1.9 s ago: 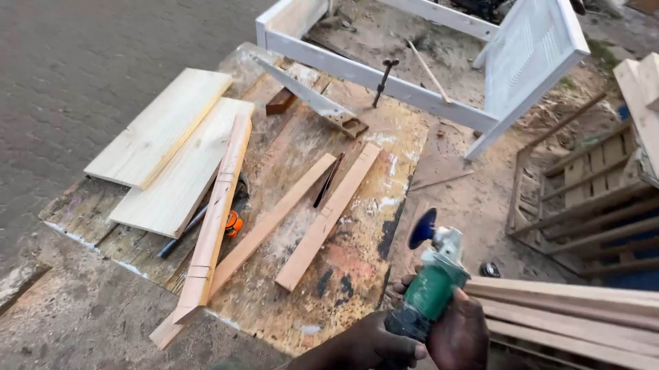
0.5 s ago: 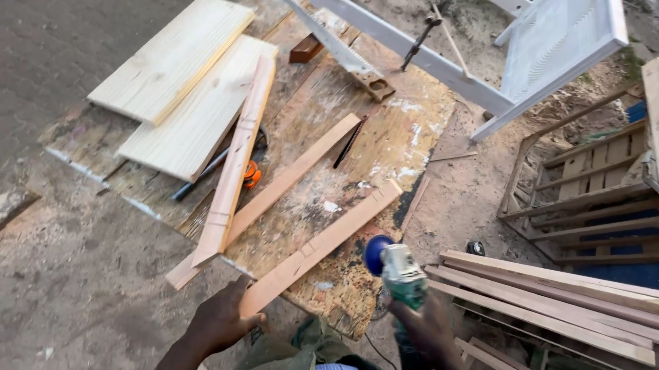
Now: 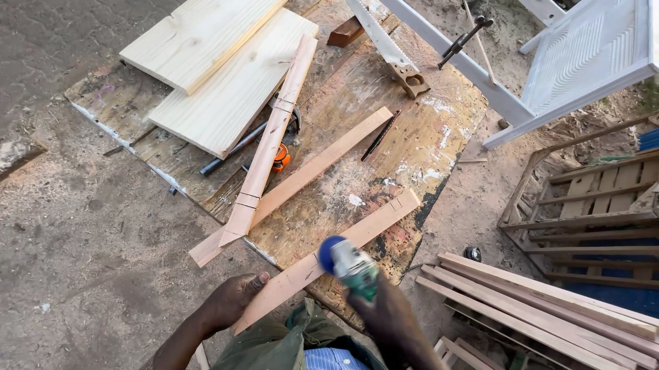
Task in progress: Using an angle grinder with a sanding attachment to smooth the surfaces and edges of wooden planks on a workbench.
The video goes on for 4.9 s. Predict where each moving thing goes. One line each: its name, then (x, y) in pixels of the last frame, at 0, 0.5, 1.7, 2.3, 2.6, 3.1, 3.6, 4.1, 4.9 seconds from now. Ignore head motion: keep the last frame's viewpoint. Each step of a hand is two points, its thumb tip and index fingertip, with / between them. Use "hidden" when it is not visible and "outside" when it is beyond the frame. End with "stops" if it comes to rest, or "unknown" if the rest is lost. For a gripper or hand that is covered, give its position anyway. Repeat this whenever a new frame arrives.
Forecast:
green angle grinder with blue sanding disc: (362, 280) (440, 241) (340, 287) (416, 239) (333, 303) (395, 267) (297, 329) (340, 300) (402, 258)
narrow pinkish wooden plank with cut marks: (325, 260) (326, 259) (330, 263) (346, 244) (340, 248) (336, 251) (331, 251) (328, 255) (326, 259)
left hand: (268, 272)/(271, 298) (261, 267)/(265, 275) (248, 260)/(267, 298) (269, 246)/(278, 282) (264, 276)/(279, 294) (267, 278)/(284, 282) (266, 283)/(283, 279) (267, 280)/(282, 278) (267, 276)/(280, 284)
right hand: (344, 298)/(358, 281) (422, 246)/(429, 244) (334, 304)/(346, 267) (390, 252)/(410, 247) (326, 322)/(338, 283) (374, 276)/(385, 279) (278, 353)/(305, 325) (327, 317)/(339, 301) (377, 269)/(395, 269)

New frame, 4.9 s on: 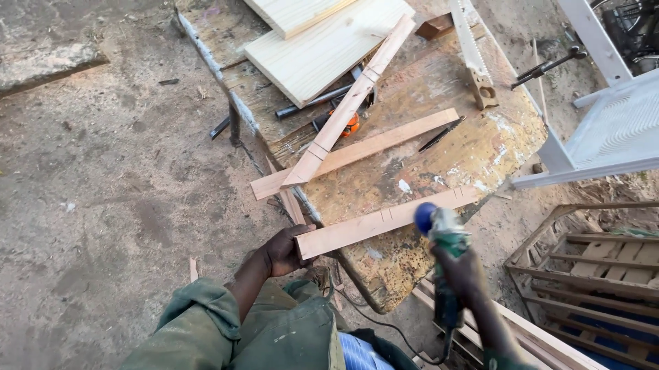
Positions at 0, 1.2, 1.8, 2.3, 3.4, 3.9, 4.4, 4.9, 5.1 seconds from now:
green angle grinder with blue sanding disc: (449, 245) (362, 262) (489, 223) (521, 241) (348, 271) (441, 253) (366, 264) (414, 259) (457, 251)
narrow pinkish wooden plank with cut marks: (388, 220) (392, 217) (388, 217) (402, 218) (399, 220) (404, 221) stops
left hand: (317, 224)/(325, 236) (316, 227)/(327, 234) (314, 226)/(320, 232) (327, 243)/(324, 242) (317, 249)/(320, 225) (327, 247)/(322, 222) (323, 246)/(322, 218) (326, 245)/(324, 220) (328, 242)/(325, 216)
right hand: (422, 247)/(436, 255) (356, 271)/(367, 265) (472, 225)/(477, 230) (507, 238)/(506, 241) (334, 288)/(352, 260) (412, 251)/(424, 258) (344, 277)/(361, 261) (394, 266)/(400, 264) (425, 252)/(443, 257)

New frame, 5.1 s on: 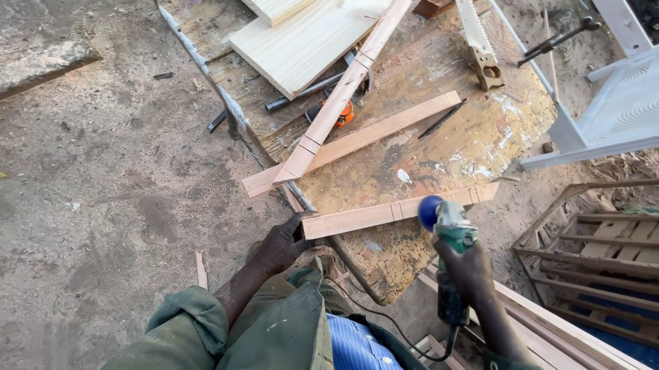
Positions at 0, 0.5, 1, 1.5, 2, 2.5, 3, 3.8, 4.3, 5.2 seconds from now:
green angle grinder with blue sanding disc: (456, 243) (341, 263) (440, 240) (395, 255) (390, 254) (503, 230) (429, 242) (455, 240) (517, 222) (538, 223)
narrow pinkish wooden plank with cut marks: (399, 211) (401, 210) (401, 212) (399, 213) (403, 210) (403, 211) (415, 211) (413, 210) stops
left hand: (322, 238)/(318, 212) (307, 241)/(318, 214) (319, 239)/(319, 215) (320, 240)/(317, 214) (328, 241)/(323, 217) (329, 240)/(324, 210) (333, 192)/(317, 211) stops
right hand: (423, 244)/(442, 248) (323, 277)/(348, 264) (417, 245)/(427, 263) (373, 270)/(385, 258) (370, 273)/(381, 257) (482, 233)/(493, 238) (416, 253)/(435, 242) (437, 250)/(450, 244) (488, 223)/(498, 229) (524, 223)/(526, 226)

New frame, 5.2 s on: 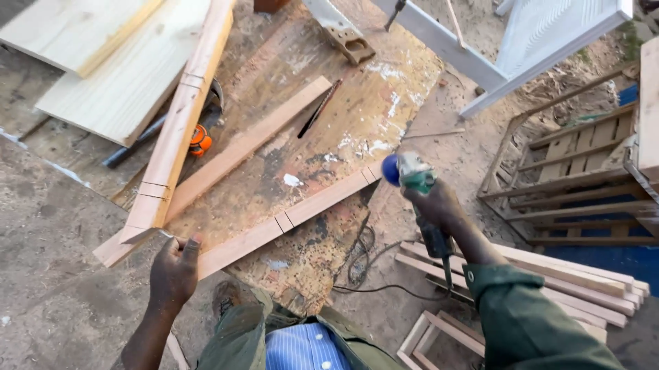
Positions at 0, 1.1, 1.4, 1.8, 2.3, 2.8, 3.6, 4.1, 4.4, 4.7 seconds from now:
green angle grinder with blue sanding disc: (419, 186) (378, 206) (379, 200) (286, 259) (412, 192) (224, 286) (235, 288) (277, 264) (260, 272) (244, 282)
narrow pinkish wooden plank with cut marks: (290, 218) (289, 220) (287, 217) (285, 219) (285, 218) (278, 224) (271, 226) (269, 228) (263, 228) (269, 221)
left hand: (197, 234)/(193, 258) (176, 228)/(198, 246) (191, 242)/(197, 253) (208, 281)/(202, 257) (213, 281)/(204, 254) (206, 287)/(200, 255) (202, 288)/(199, 256) (199, 290)/(196, 256) (197, 290)/(195, 259) (200, 284)/(198, 253)
right hand: (404, 191)/(412, 192) (350, 224)/(369, 212) (352, 216)/(372, 209) (272, 283)/(283, 250) (396, 201)/(407, 206) (212, 316)/(237, 287) (219, 311)/(237, 296) (253, 288)/(273, 277) (247, 287)/(263, 279) (225, 312)/(245, 286)

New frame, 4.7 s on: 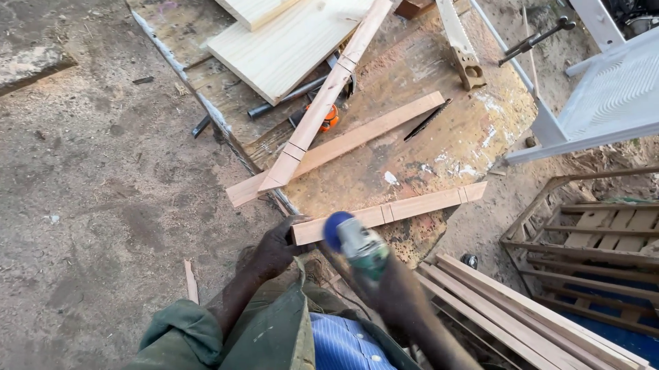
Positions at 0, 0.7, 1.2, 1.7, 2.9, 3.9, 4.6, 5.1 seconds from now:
green angle grinder with blue sanding disc: (368, 259) (412, 242) (455, 236) (510, 228) (533, 222) (485, 249) (435, 266) (519, 250)
narrow pinkish wooden plank with cut marks: (389, 212) (395, 214) (394, 213) (393, 216) (398, 218) (406, 228) (399, 229) (396, 229)
left hand: (315, 248)/(314, 220) (320, 251)/(313, 222) (322, 246)/(315, 218) (325, 246)/(316, 221) (330, 249)/(319, 221) (321, 215)/(309, 237) (311, 214)/(310, 237) (310, 219)/(313, 237)
right hand: (351, 279)/(363, 262) (393, 250)/(407, 250) (429, 244)/(441, 238) (483, 226)/(492, 232) (508, 223)/(522, 230) (462, 256)/(472, 254) (406, 277)/(424, 269) (499, 248)/(506, 261)

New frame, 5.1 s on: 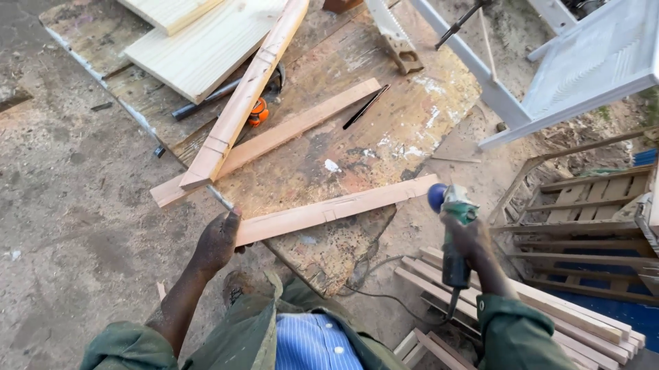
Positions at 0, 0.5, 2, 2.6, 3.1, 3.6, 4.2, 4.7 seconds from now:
green angle grinder with blue sanding disc: (459, 217) (311, 238) (453, 212) (331, 235) (397, 220) (388, 226) (363, 221) (422, 207)
right hand: (439, 217)/(450, 230) (301, 257)/(319, 243) (433, 217)/(445, 223) (314, 253)/(330, 242) (371, 226)/(394, 232) (366, 236)/(379, 233) (345, 231)/(364, 227) (393, 217)/(410, 212)

